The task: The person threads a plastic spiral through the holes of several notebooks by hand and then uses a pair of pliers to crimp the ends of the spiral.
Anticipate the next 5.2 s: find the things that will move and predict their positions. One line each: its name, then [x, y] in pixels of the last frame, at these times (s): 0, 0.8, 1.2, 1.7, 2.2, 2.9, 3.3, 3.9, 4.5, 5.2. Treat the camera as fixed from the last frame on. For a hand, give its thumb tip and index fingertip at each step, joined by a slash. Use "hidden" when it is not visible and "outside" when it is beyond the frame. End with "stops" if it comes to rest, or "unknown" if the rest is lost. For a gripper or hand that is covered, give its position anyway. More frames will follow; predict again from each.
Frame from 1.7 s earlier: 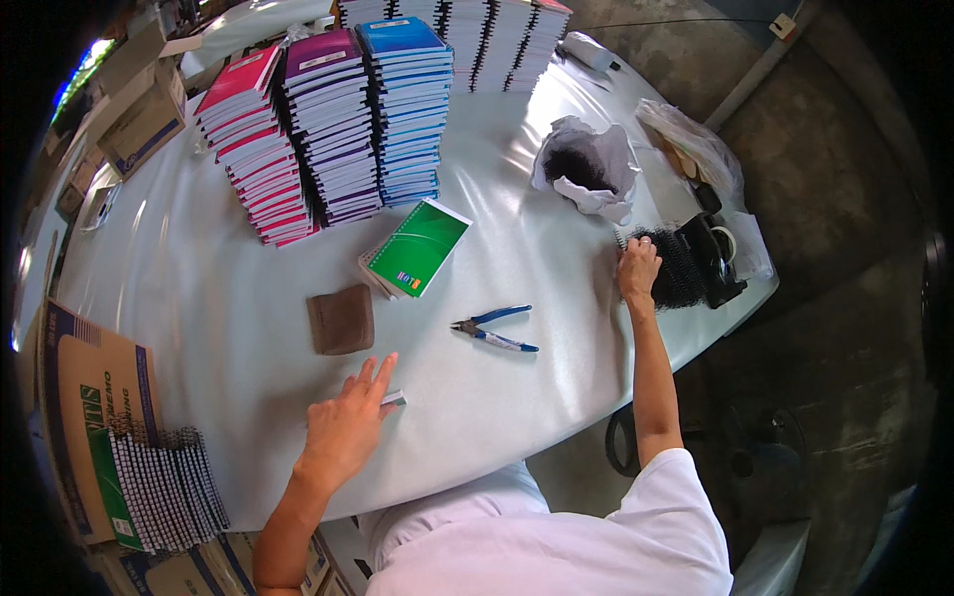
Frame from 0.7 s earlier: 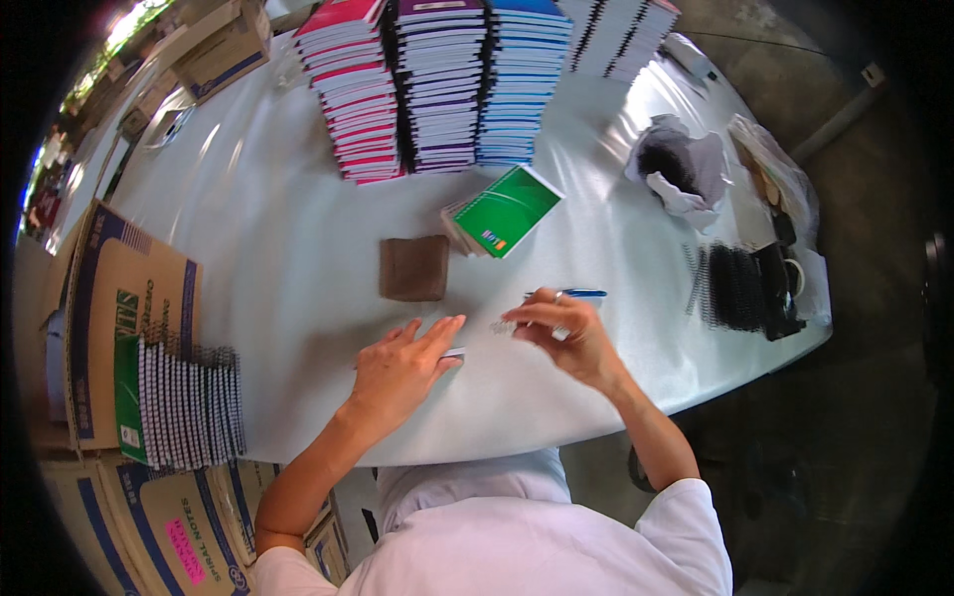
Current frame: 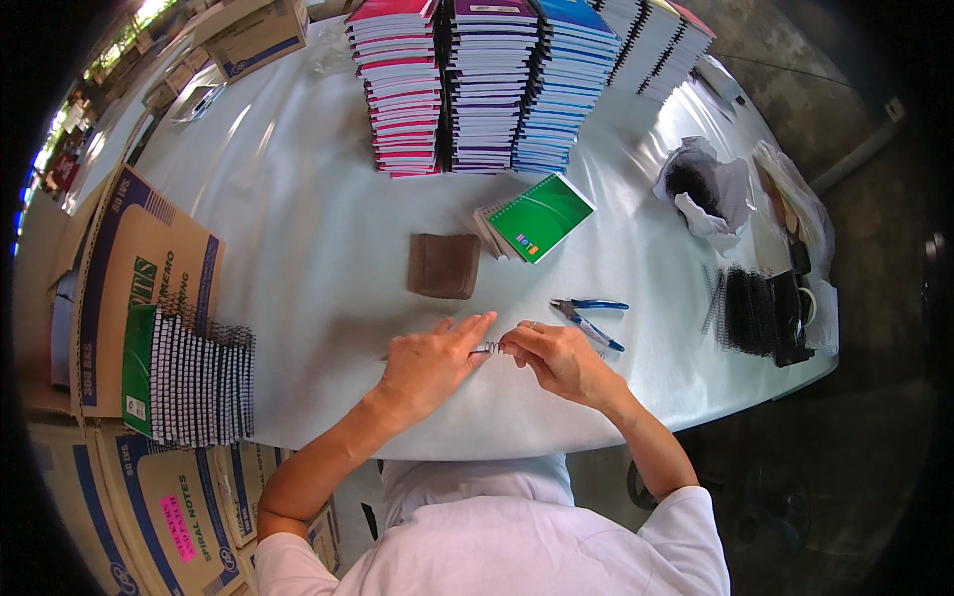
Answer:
green memo notebook: [474, 350] [476, 347] [482, 345] [464, 351] [446, 378] [443, 353] [453, 362] [447, 352] [447, 353] [464, 366]
black plastic spiral coil: [507, 349] [518, 347] [539, 347] [533, 344] [518, 384] [512, 362] [510, 348] [492, 346] [517, 342] [518, 364]
brown rubber pad: [444, 265] [444, 265] [444, 265] [444, 265] [436, 264] [467, 324] [475, 324] [480, 293] stops
left hand: [482, 359]/[492, 313] [476, 356]/[483, 301] [480, 347]/[487, 300] [463, 367]/[475, 295] [452, 390]/[473, 351] [450, 364]/[440, 285] [451, 368]/[445, 285] [453, 361]/[452, 325] [453, 363]/[447, 329] [458, 356]/[459, 305]
right hand: [509, 362]/[508, 346] [494, 350]/[488, 337] [491, 355]/[492, 335] [483, 357]/[485, 341] [455, 295]/[443, 262] [497, 352]/[462, 327] [498, 350]/[467, 325] [476, 360]/[473, 335] [471, 357]/[470, 338] [467, 369]/[468, 352]

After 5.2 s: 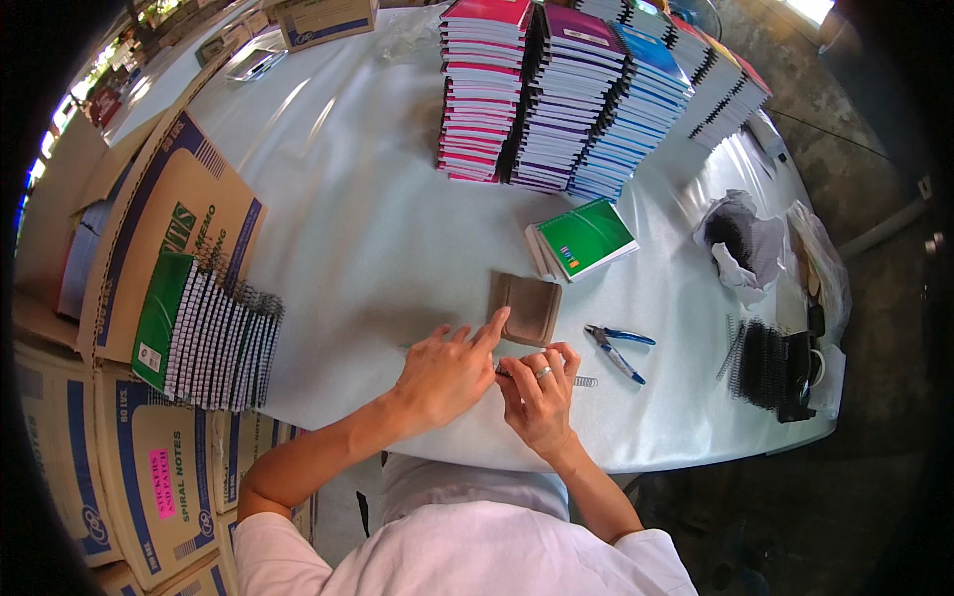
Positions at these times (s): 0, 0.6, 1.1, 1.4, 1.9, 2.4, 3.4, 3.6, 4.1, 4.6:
green memo notebook: [495, 374] [469, 361] [474, 356] [479, 354] [478, 352] [456, 345] [475, 346] stops
black plastic spiral coil: [549, 380] [544, 390] [552, 383] [531, 361] [550, 371] [542, 367] [524, 333] [548, 331] stops
brown rubber pad: [526, 308] [521, 309] [513, 350] [515, 336] [510, 336] [496, 336] [506, 304] stops
left hand: [491, 363]/[501, 314] [468, 381]/[493, 316] [476, 368]/[492, 311] [475, 364]/[483, 312] [477, 363]/[484, 289] [471, 356]/[473, 278] [478, 350]/[479, 294] [482, 351]/[484, 293] [481, 341]/[483, 294] [481, 341]/[482, 305]
right hand: [498, 377]/[503, 361] [523, 346]/[516, 302] [541, 368]/[515, 344] [544, 356]/[515, 336] [529, 357]/[504, 332] [518, 352]/[494, 327] [504, 343]/[501, 331] [507, 340]/[505, 326] [510, 334]/[507, 325] [517, 337]/[507, 330]

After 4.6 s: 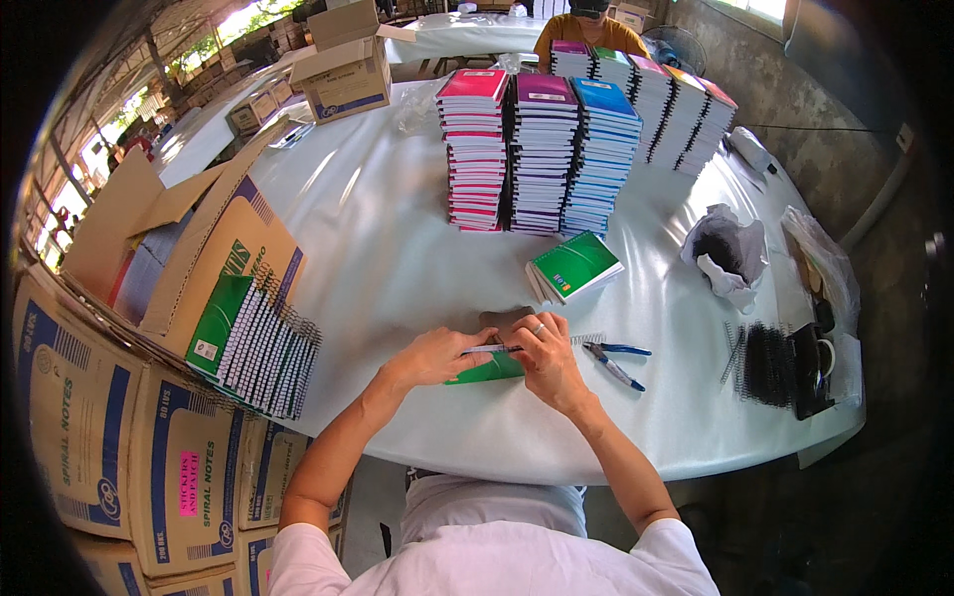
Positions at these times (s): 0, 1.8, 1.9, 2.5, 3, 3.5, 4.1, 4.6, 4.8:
green memo notebook: [486, 365] [496, 372] [496, 373] [482, 388] [485, 376] [484, 365] [493, 367] [500, 364] [504, 368]
black plastic spiral coil: [549, 343] [551, 363] [551, 363] [545, 405] [543, 385] [534, 377] [522, 372] [515, 359] [510, 359]
brown rubber pad: [505, 320] [505, 320] [505, 320] [505, 335] [515, 364] [506, 351] [490, 345] [480, 334] [502, 336]
left hand: [491, 359]/[493, 333] [502, 359]/[505, 344] [501, 358]/[506, 342] [471, 396]/[496, 360] [482, 391]/[482, 314] [485, 376]/[477, 295] [483, 370]/[456, 297] [481, 366]/[451, 301] [486, 380]/[485, 338]
right hand: [521, 354]/[511, 345] [509, 364]/[507, 354] [510, 365]/[508, 354] [522, 370]/[501, 337] [531, 372]/[513, 362] [524, 356]/[510, 348] [518, 346]/[501, 340] [495, 343]/[487, 336] [535, 348]/[520, 331]

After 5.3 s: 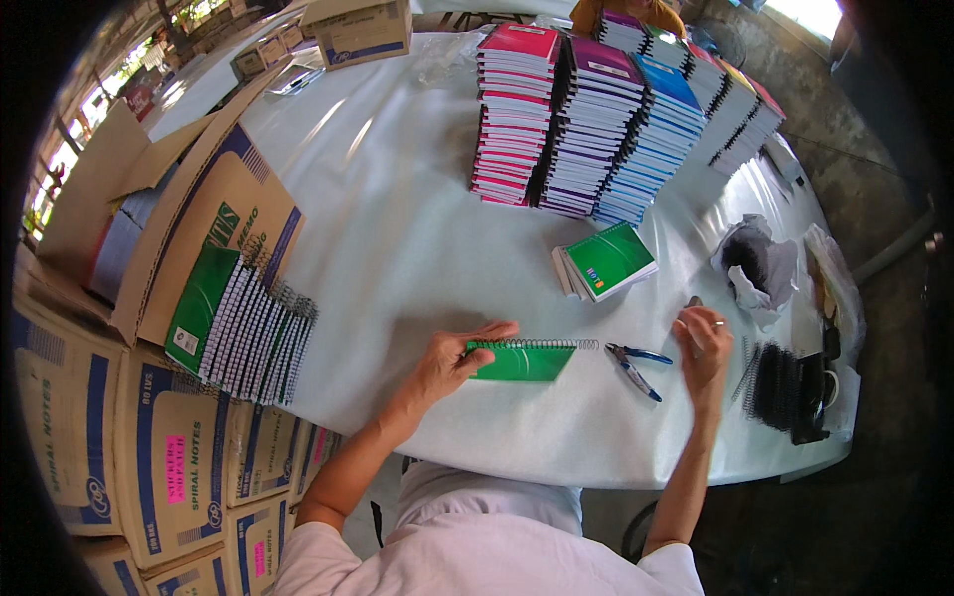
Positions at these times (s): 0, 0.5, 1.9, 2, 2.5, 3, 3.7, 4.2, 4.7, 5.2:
green memo notebook: [520, 361] [497, 351] [518, 341] [518, 338] [482, 355] [512, 338] [485, 311] [486, 304] [216, 258] [217, 276]
black plastic spiral coil: [534, 343] [539, 348] [532, 331] [529, 328] [533, 329] [522, 320] [505, 313] [502, 303] [230, 270] [215, 271]
blue-handled pliers: [635, 364] [635, 364] [635, 364] [635, 364] [635, 364] [635, 364] [518, 374] [500, 370] [574, 354] [582, 358]
left hand: [491, 357]/[505, 326] [494, 360]/[510, 322] [488, 354]/[503, 310] [486, 353]/[498, 308] [469, 355]/[479, 341] [497, 350]/[493, 306] [490, 351]/[483, 302] [486, 342]/[479, 295] [229, 331]/[204, 264] [177, 324]/[184, 252]
right hand: [665, 335]/[675, 318] [512, 361]/[509, 338] [611, 348]/[611, 328] [610, 355]/[613, 334] [487, 353]/[477, 343] [569, 351]/[563, 328] [515, 400]/[511, 363] [509, 394]/[507, 365] [586, 361]/[583, 336] [265, 283]/[248, 243]

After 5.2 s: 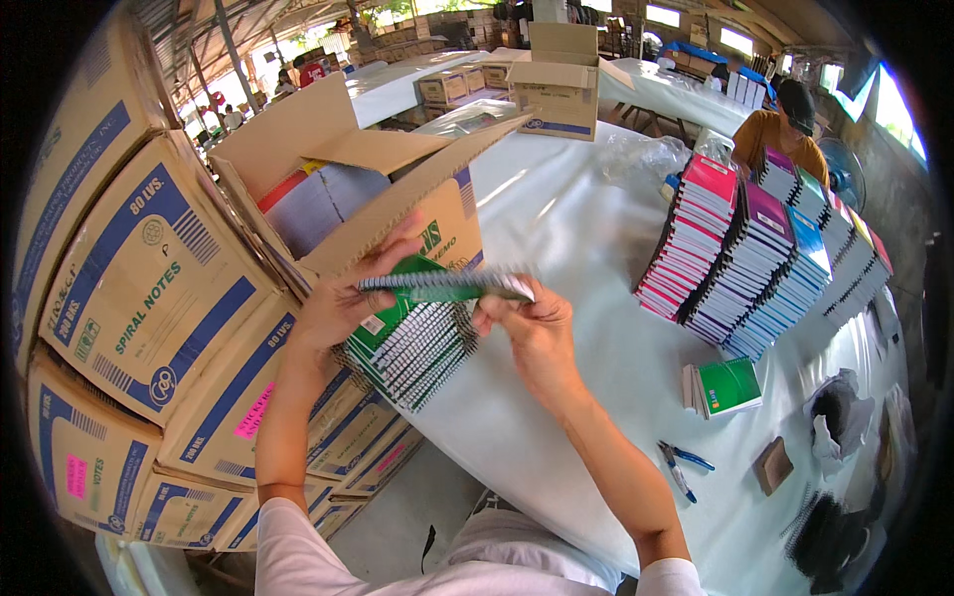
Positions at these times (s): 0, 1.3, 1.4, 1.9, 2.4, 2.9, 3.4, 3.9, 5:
green memo notebook: [435, 283] [398, 289] stops
left hand: [395, 305]/[417, 249] [638, 419]/[656, 386] [649, 420]/[663, 382] [674, 418]/[687, 377] [654, 419]/[670, 378] [645, 419]/[662, 381] [645, 421]/[663, 385] [643, 423]/[662, 387] [705, 376]/[714, 388]
right hand: [482, 310]/[479, 271] [739, 374]/[748, 374] [736, 378]/[746, 377] [736, 379]/[750, 368] [707, 421]/[693, 403] [706, 420]/[692, 409] [709, 419]/[694, 411] [706, 417]/[695, 409] [686, 428]/[704, 399]

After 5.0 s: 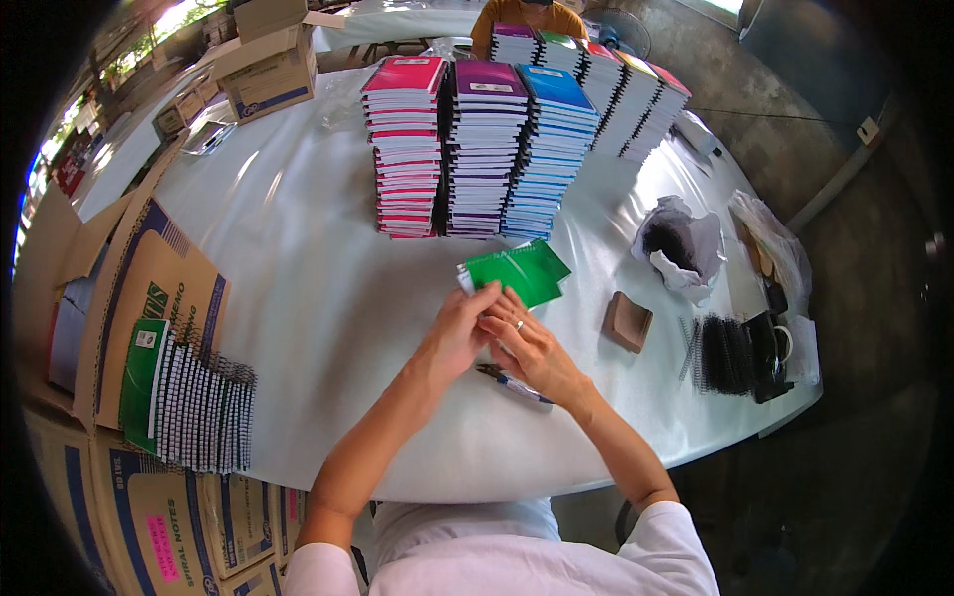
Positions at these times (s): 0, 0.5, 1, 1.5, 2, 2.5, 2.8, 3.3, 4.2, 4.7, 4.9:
green memo notebook: [511, 279] [435, 384] [459, 385] [460, 389] [464, 384] [461, 383] [469, 393] [434, 398] [410, 379] [416, 374] [413, 372]
black plastic spiral coil: hidden hidden hidden hidden [501, 374] [520, 381] [483, 390] [482, 389] [465, 385] [452, 372] [442, 367]
brown rubber pad: [626, 322] [626, 322] [626, 322] [626, 322] [626, 322] [626, 322] [626, 322] [582, 313] [430, 361] [414, 359] [408, 356]
left hand: [487, 279]/[507, 283] [423, 390]/[390, 328] [454, 399]/[471, 358] [462, 394]/[471, 349] [464, 388]/[475, 345] [468, 390]/[478, 345] [480, 404]/[487, 358] [446, 412]/[465, 358] [427, 391]/[420, 316] [409, 378]/[385, 299] [408, 376]/[366, 299]
right hand: [496, 339]/[497, 303] [457, 390]/[461, 373] [641, 325]/[651, 310] [679, 309]/[679, 304] [500, 382]/[490, 373] [493, 386]/[489, 368] [506, 399]/[499, 385] [591, 336]/[574, 314] [472, 369]/[442, 361] [462, 352]/[441, 347] [461, 347]/[433, 343]

